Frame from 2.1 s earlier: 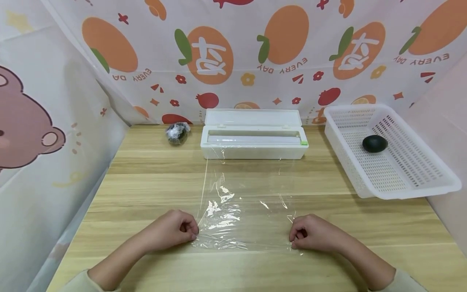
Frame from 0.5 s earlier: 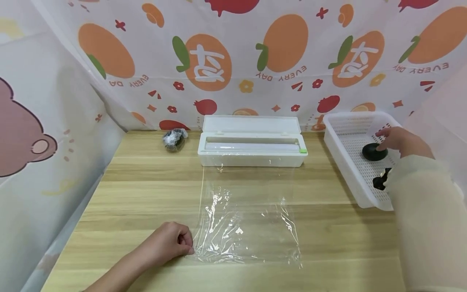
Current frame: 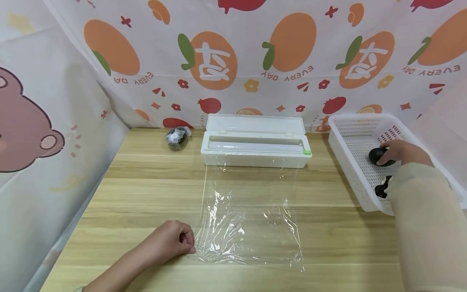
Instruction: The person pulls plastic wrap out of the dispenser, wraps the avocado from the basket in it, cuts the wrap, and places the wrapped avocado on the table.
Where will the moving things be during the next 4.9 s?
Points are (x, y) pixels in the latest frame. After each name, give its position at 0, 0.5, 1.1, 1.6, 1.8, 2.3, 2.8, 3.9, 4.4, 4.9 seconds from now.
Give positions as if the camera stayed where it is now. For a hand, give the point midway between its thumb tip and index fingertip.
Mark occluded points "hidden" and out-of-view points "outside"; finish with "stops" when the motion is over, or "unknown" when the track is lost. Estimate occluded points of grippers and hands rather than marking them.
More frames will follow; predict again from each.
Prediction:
dark green avocado: hidden (385, 150) (365, 126) (302, 176) (284, 193) (252, 227) (249, 228) (251, 229) (251, 231) (249, 226)
clear plastic wrap sheet: (250, 217) (250, 218) (250, 218) (250, 217) (250, 217) (249, 214) (249, 214) (250, 214) (250, 212) (250, 205)
left hand: (180, 252) (180, 252) (179, 250) (179, 249) (180, 249) (180, 250) (180, 250) (216, 262) (215, 256) (218, 242)

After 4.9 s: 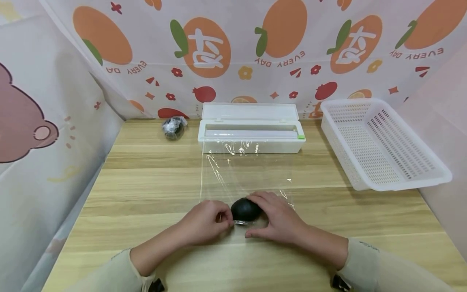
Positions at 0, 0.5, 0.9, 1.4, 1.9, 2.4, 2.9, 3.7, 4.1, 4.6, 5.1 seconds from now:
dark green avocado: (247, 210) (248, 208) (248, 206) (247, 204) (246, 200) (247, 199) (248, 196) (247, 193) (247, 189) (247, 185) (247, 183)
clear plastic wrap sheet: (247, 191) (247, 189) (247, 187) (246, 187) (246, 184) (246, 183) (246, 182) (247, 181) (246, 179) (247, 177) (247, 175)
left hand: (217, 226) (227, 211) (232, 205) (232, 199) (233, 196) (233, 195) (231, 198) (230, 193) (231, 192) (232, 187) (232, 183)
right hand: (234, 216) (235, 211) (237, 205) (238, 201) (233, 206) (233, 204) (234, 198) (237, 196) (237, 191) (236, 188) (236, 182)

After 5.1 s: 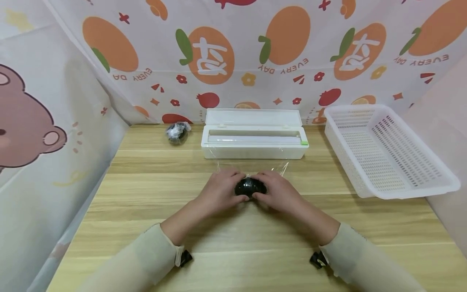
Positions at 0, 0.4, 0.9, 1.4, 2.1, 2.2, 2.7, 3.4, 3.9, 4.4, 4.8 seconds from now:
dark green avocado: (250, 188) (250, 184) (250, 180) (249, 176) (249, 173) (248, 173) (250, 169) (249, 166) stops
clear plastic wrap sheet: (250, 180) (250, 178) (250, 175) (249, 172) (249, 170) (249, 169) (250, 167) (249, 164) stops
left hand: (235, 188) (234, 184) (235, 178) (231, 177) (231, 173) (231, 173) (236, 169) (230, 162) stops
right hand: (239, 187) (239, 183) (238, 180) (239, 175) (240, 174) (240, 173) (243, 167) stops

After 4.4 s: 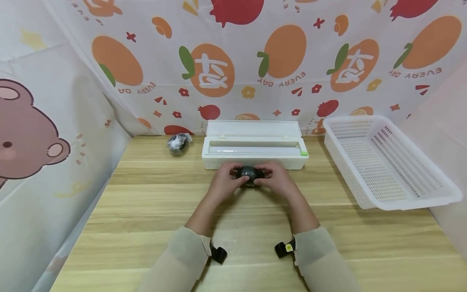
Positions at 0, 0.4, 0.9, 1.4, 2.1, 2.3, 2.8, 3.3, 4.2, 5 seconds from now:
right hand: (241, 175) (242, 175) (243, 174) (244, 174) (247, 169) (247, 170) (245, 173) (252, 168) (253, 169) (283, 151)

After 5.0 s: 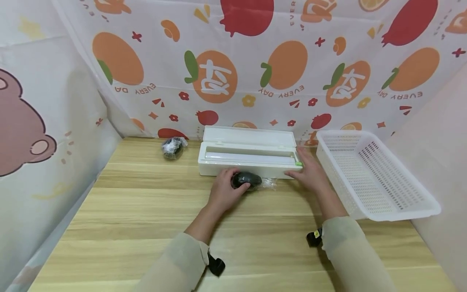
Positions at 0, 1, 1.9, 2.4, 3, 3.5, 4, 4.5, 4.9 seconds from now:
clear plastic wrap sheet: (249, 180) (284, 179) stops
left hand: (232, 178) (238, 168) (288, 162) (291, 165) (289, 165) (290, 165) (286, 164) (274, 164) (265, 163)

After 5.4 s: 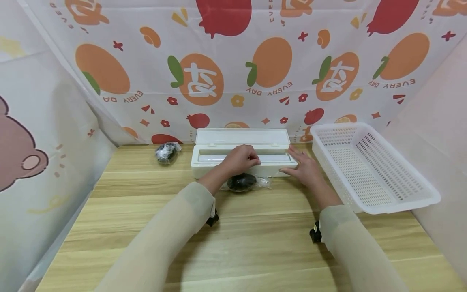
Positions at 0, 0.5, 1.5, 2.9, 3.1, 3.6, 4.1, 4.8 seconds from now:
left hand: (248, 163) (244, 164) (237, 165) (228, 165) (224, 165) (212, 165) (199, 165) (189, 164)

